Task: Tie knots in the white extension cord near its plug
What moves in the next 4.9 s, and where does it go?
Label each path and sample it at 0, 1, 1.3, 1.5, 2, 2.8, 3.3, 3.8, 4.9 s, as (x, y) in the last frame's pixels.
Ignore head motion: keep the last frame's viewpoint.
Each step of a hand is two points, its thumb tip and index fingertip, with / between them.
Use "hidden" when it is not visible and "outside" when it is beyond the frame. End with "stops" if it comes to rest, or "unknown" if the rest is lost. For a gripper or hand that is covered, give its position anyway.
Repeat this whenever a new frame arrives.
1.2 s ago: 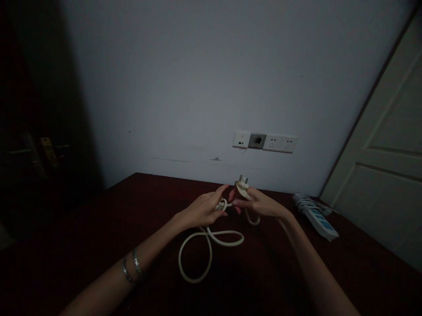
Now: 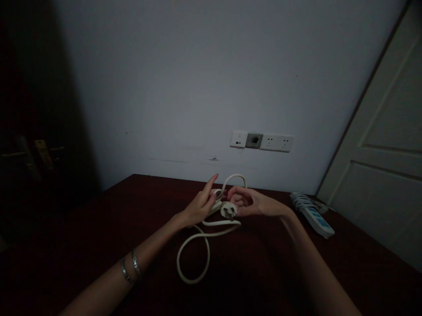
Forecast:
left hand: (219, 194)/(218, 174) (221, 196)/(223, 174) (221, 204)/(225, 196) (219, 198)/(221, 198) (224, 202)/(222, 199) (216, 200)/(219, 181) (222, 206)/(226, 205) (212, 182)/(213, 184) (218, 182)/(217, 182)
right hand: (237, 217)/(230, 201) (227, 204)/(220, 193) (234, 197)/(230, 189) (234, 195)/(230, 187) (227, 191)/(229, 184) (228, 198)/(222, 179) (227, 206)/(216, 197) (218, 205)/(222, 202) (226, 214)/(214, 200)

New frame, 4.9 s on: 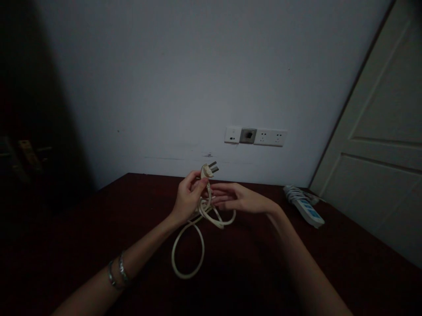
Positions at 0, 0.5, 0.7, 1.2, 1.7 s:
white extension cord with plug: (202, 212) (206, 214) (210, 216) (211, 213) (217, 211)
left hand: (208, 178)/(207, 177) (222, 201)/(222, 191) (223, 216)/(224, 217) (224, 219)/(217, 216) (220, 217)/(226, 207)
right hand: (216, 209)/(205, 196) (210, 188)/(211, 188) (223, 178)/(224, 180) (248, 168)/(245, 169) (268, 163)/(265, 163)

